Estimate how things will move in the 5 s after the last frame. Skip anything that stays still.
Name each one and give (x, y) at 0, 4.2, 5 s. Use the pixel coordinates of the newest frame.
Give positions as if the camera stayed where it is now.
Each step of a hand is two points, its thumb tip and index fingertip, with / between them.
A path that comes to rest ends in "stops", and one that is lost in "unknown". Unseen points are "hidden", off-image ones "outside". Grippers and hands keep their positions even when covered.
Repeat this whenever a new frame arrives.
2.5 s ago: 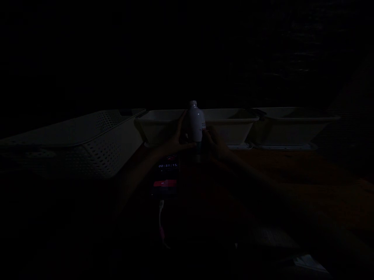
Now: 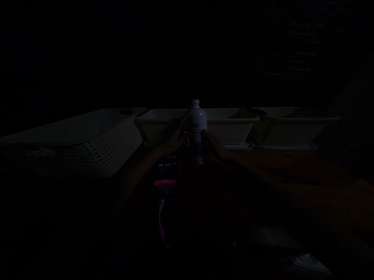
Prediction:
right hand: (201, 128)/(192, 132) (202, 130)/(197, 127) (202, 129)/(196, 126)

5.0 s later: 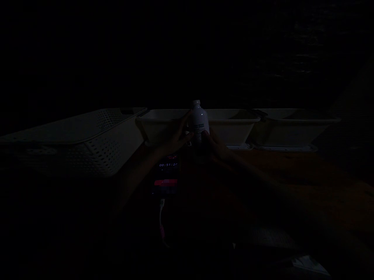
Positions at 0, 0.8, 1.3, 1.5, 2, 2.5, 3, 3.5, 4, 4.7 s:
right hand: (203, 130)/(197, 126) (203, 130)/(198, 129) (205, 129)/(197, 129) (205, 129)/(197, 129) (207, 128)/(197, 131) (205, 127)/(193, 132) (206, 127)/(194, 133) (206, 126)/(194, 133) (203, 129)/(195, 133) (202, 131)/(196, 131)

